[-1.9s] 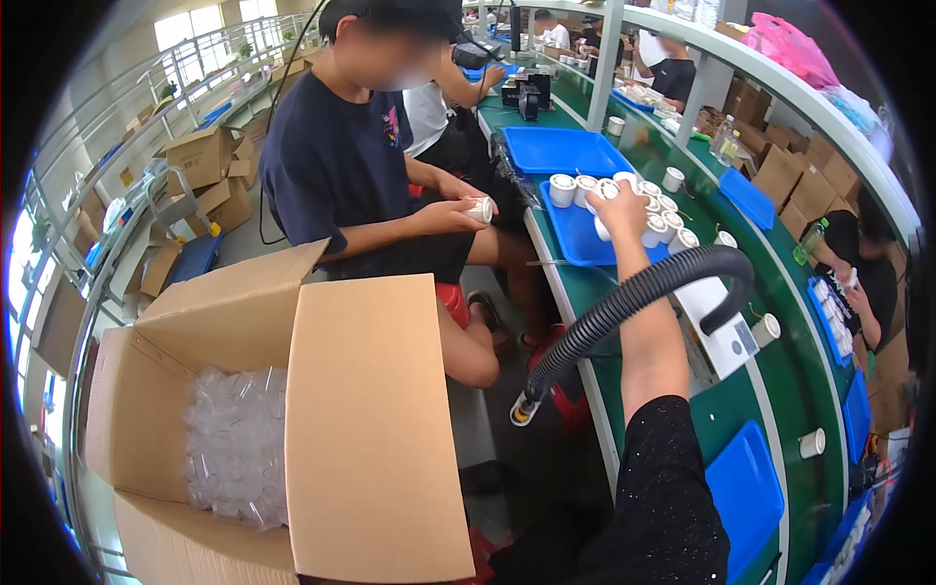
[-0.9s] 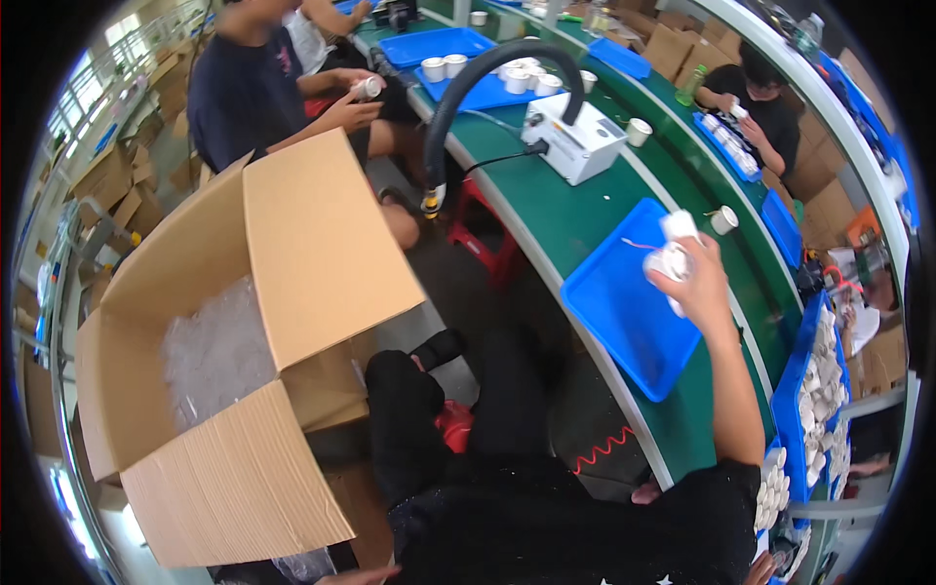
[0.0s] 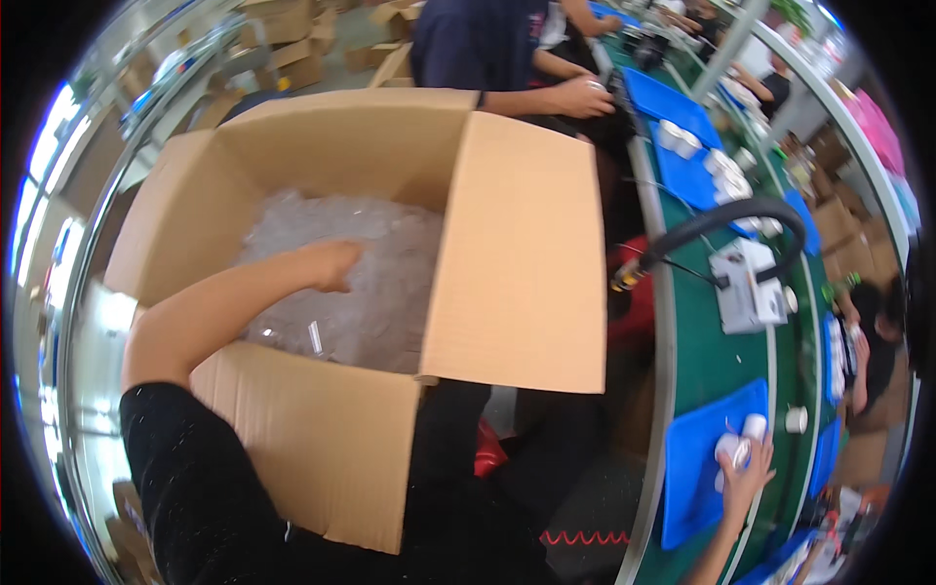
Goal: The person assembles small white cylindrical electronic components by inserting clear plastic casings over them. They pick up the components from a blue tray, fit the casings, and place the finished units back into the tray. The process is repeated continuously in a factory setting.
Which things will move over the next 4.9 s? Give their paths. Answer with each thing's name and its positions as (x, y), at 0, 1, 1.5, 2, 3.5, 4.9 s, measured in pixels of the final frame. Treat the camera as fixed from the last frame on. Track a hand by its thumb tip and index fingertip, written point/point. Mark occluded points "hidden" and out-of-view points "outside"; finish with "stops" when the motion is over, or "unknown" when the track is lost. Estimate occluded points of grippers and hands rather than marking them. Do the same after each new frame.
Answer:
white cylindrical component with wire: (727, 471) (563, 268) (571, 272) (580, 409) (564, 450) (551, 476)
white cylindrical component with wire: (733, 450) (732, 481) stops
clear plastic casing: hidden hidden (480, 400) (571, 286) (553, 444) (545, 473)
left hand: (347, 295)/(351, 260) (380, 534)/(418, 528) (456, 383)/(490, 391) (561, 265)/(574, 277) (549, 462)/(565, 418) (545, 473)/(544, 459)
right hand: (723, 459)/(751, 440) (584, 262)/(562, 258) (587, 268)/(572, 261) (602, 398)/(584, 392) (548, 480)/(584, 428) (530, 511)/(579, 451)

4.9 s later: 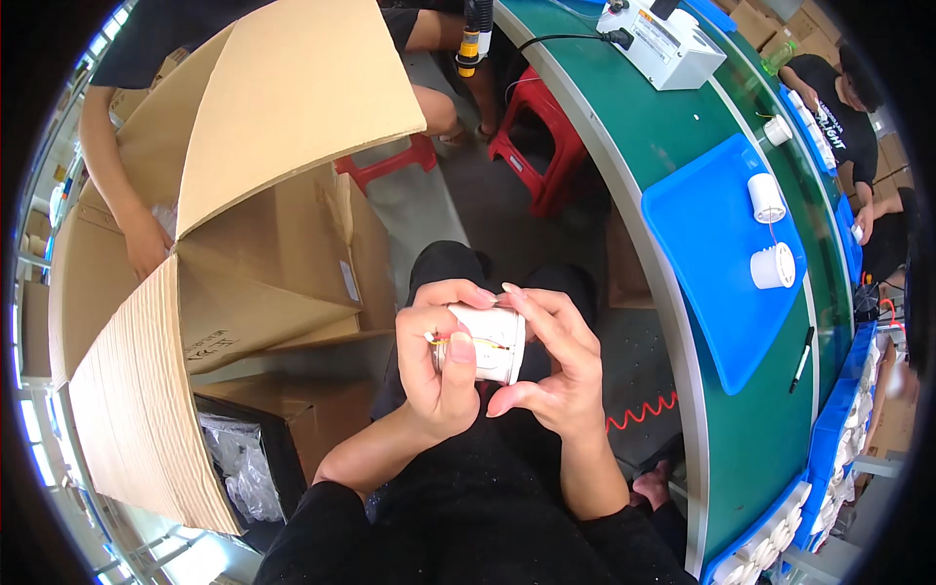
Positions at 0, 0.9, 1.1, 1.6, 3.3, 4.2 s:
white cylindrical component with wire: (484, 344) (533, 308) (529, 318) (532, 344) (818, 246) hidden
white cylindrical component with wire: (766, 197) (766, 197) (766, 197) (766, 197) (766, 197) (802, 148)
clear plastic casing: (471, 342) (530, 313) (526, 324) (531, 347) (818, 246) hidden
left hand: (463, 341)/(458, 321) (493, 299)/(527, 310) (491, 301)/(494, 259) (525, 363)/(560, 309) (65, 336)/(67, 320) (210, 317)/(207, 277)
right hand: (486, 414)/(511, 288) (528, 347)/(570, 278) (536, 357)/(563, 284) (535, 378)/(575, 317) (810, 234)/(830, 238) (801, 160)/(810, 138)

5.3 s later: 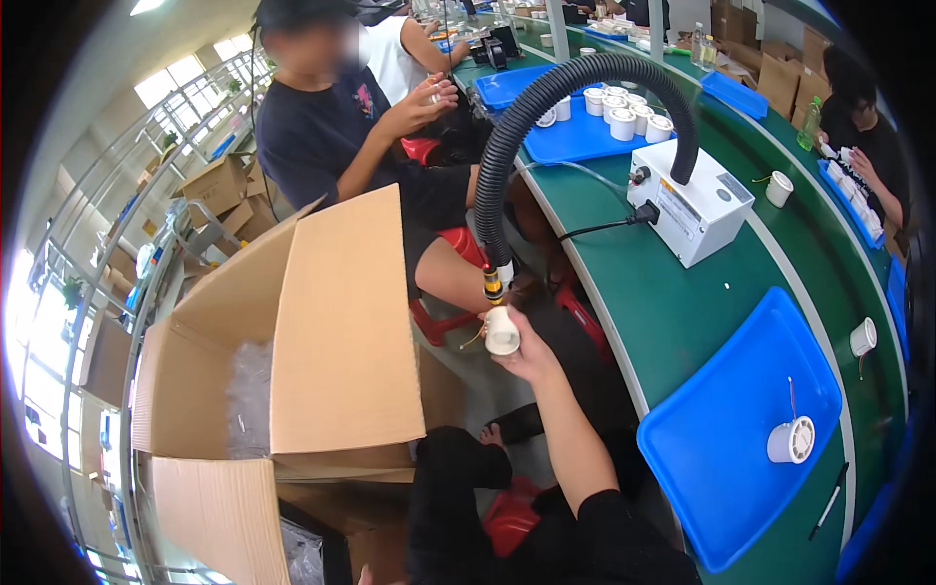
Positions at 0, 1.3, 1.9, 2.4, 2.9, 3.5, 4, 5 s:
white cylindrical component with wire: (502, 331) (574, 452) (556, 498) (542, 524) (524, 533) (528, 537) (540, 544) (542, 529)
clear plastic casing: hidden (516, 324) (509, 476) (505, 514) (515, 529) (524, 533) (537, 546) (539, 529)
left hand: (364, 576)/outside (483, 308)/(514, 314) (496, 496)/(508, 430) (500, 536)/(518, 479) (514, 554)/(527, 512) (526, 565)/(532, 509) (530, 566)/(550, 502) (471, 478)/(550, 483)
right hand: (512, 308)/(490, 314) (583, 449)/(576, 427) (555, 515)/(569, 461) (550, 544)/(565, 492) (528, 563)/(553, 502) (536, 565)/(557, 504) (564, 513)/(549, 513) (526, 551)/(601, 510)

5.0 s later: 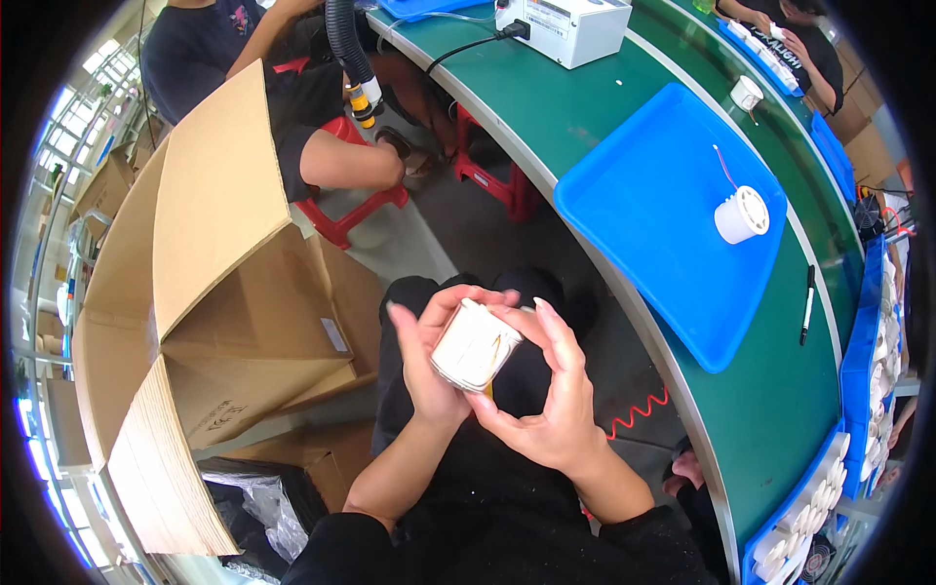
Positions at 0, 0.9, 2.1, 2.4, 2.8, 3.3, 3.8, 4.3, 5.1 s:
white cylindrical component with wire: (475, 345) (657, 453) (812, 183) stops
white cylindrical component with wire: (741, 215) (741, 215) (741, 215) (747, 215) (767, 233) (612, 370) (462, 282) (443, 234) (390, 185)
clear plastic casing: (472, 350) (652, 456) (812, 183) stops
clear plastic casing: hidden hidden hidden hidden hidden hidden (107, 382) (208, 404) (408, 413)
left hand: (376, 313)/(469, 294) (436, 436)/(557, 354) (195, 374)/(191, 383) (243, 368)/(244, 327) (268, 358)/(254, 295) (225, 360)/(225, 328) (102, 391)/(96, 358) (231, 568)/(239, 521) (375, 395)/(424, 391)
right hand: (473, 392)/(538, 293) (619, 474)/(651, 366) (768, 256)/(763, 190) (752, 242)/(760, 191) (766, 250)/(789, 205) (640, 394)/(622, 301) (491, 258)/(456, 269) (459, 221)/(443, 225) (408, 166)/(384, 176)

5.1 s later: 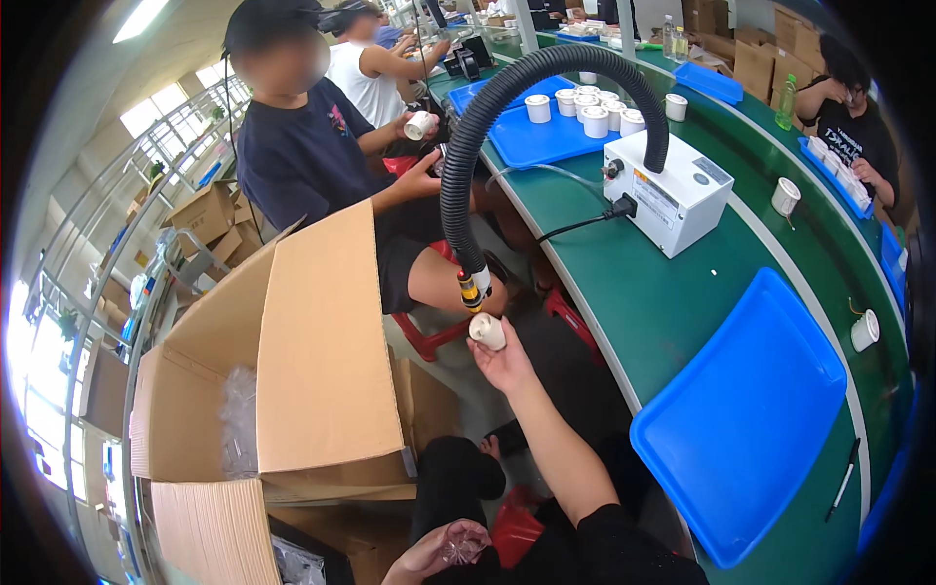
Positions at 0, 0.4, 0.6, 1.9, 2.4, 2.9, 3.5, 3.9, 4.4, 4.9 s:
white cylindrical component with wire: (487, 332) (479, 349) (502, 329) (565, 460) (546, 478) (532, 492) (512, 515) (510, 524) (535, 513) (550, 515)
clear plastic casing: (462, 547) (445, 528) (452, 516) (497, 369) (506, 456) (502, 481) (507, 514) (506, 523) (530, 513) (544, 511)
left hand: (437, 529)/(481, 531) (415, 507)/(467, 515) (414, 494)/(465, 505) (477, 348)/(504, 351) (469, 433)/(507, 435) (460, 465)/(512, 464) (465, 494)/(513, 490) (459, 506)/(514, 498) (519, 540)/(515, 475) (540, 545)/(534, 487)
right hand: (506, 317)/(482, 321) (498, 329)/(471, 320) (510, 313)/(480, 314) (567, 473)/(573, 438) (547, 498)/(543, 452) (538, 520)/(543, 475) (513, 548)/(524, 496) (512, 558)/(525, 505) (549, 527)/(552, 495) (597, 494)/(537, 517)

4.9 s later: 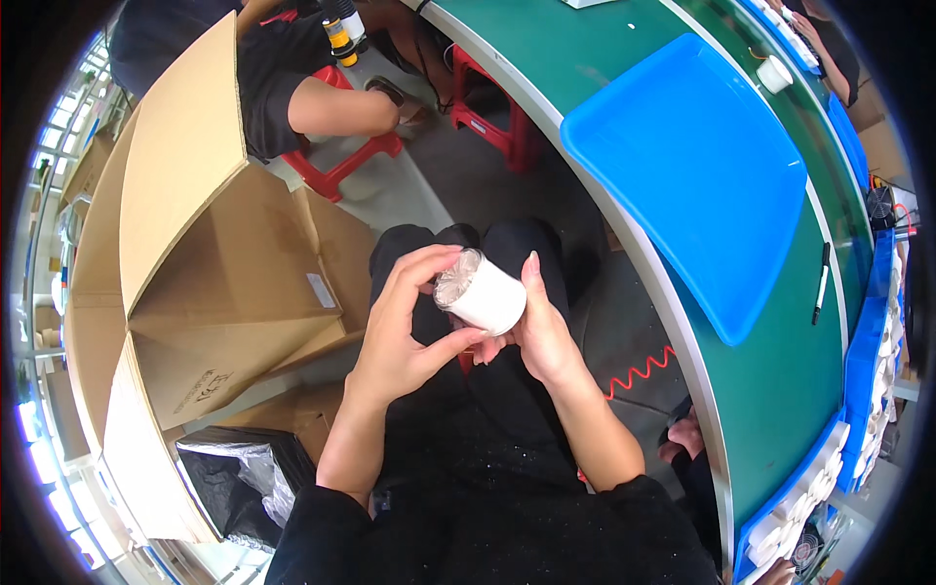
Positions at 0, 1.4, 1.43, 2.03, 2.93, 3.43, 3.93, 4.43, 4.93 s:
white cylindrical component with wire: (484, 294) (521, 421) (534, 428) (829, 165) (830, 112) stops
clear plastic casing: (475, 290) (521, 421) (534, 428) (829, 165) (830, 112) stops
left hand: (481, 335)/(452, 249) (449, 335)/(536, 311) (461, 352)/(551, 318) (408, 353)/(426, 327) outside outside outside outside outside
right hand: (537, 258)/(470, 306) (531, 438)/(515, 373) (549, 451)/(532, 392) (822, 157)/(841, 166) (805, 315)/(850, 269) (736, 334)/(784, 329) (735, 336)/(775, 321) (739, 331)/(773, 312) (741, 328)/(768, 309)

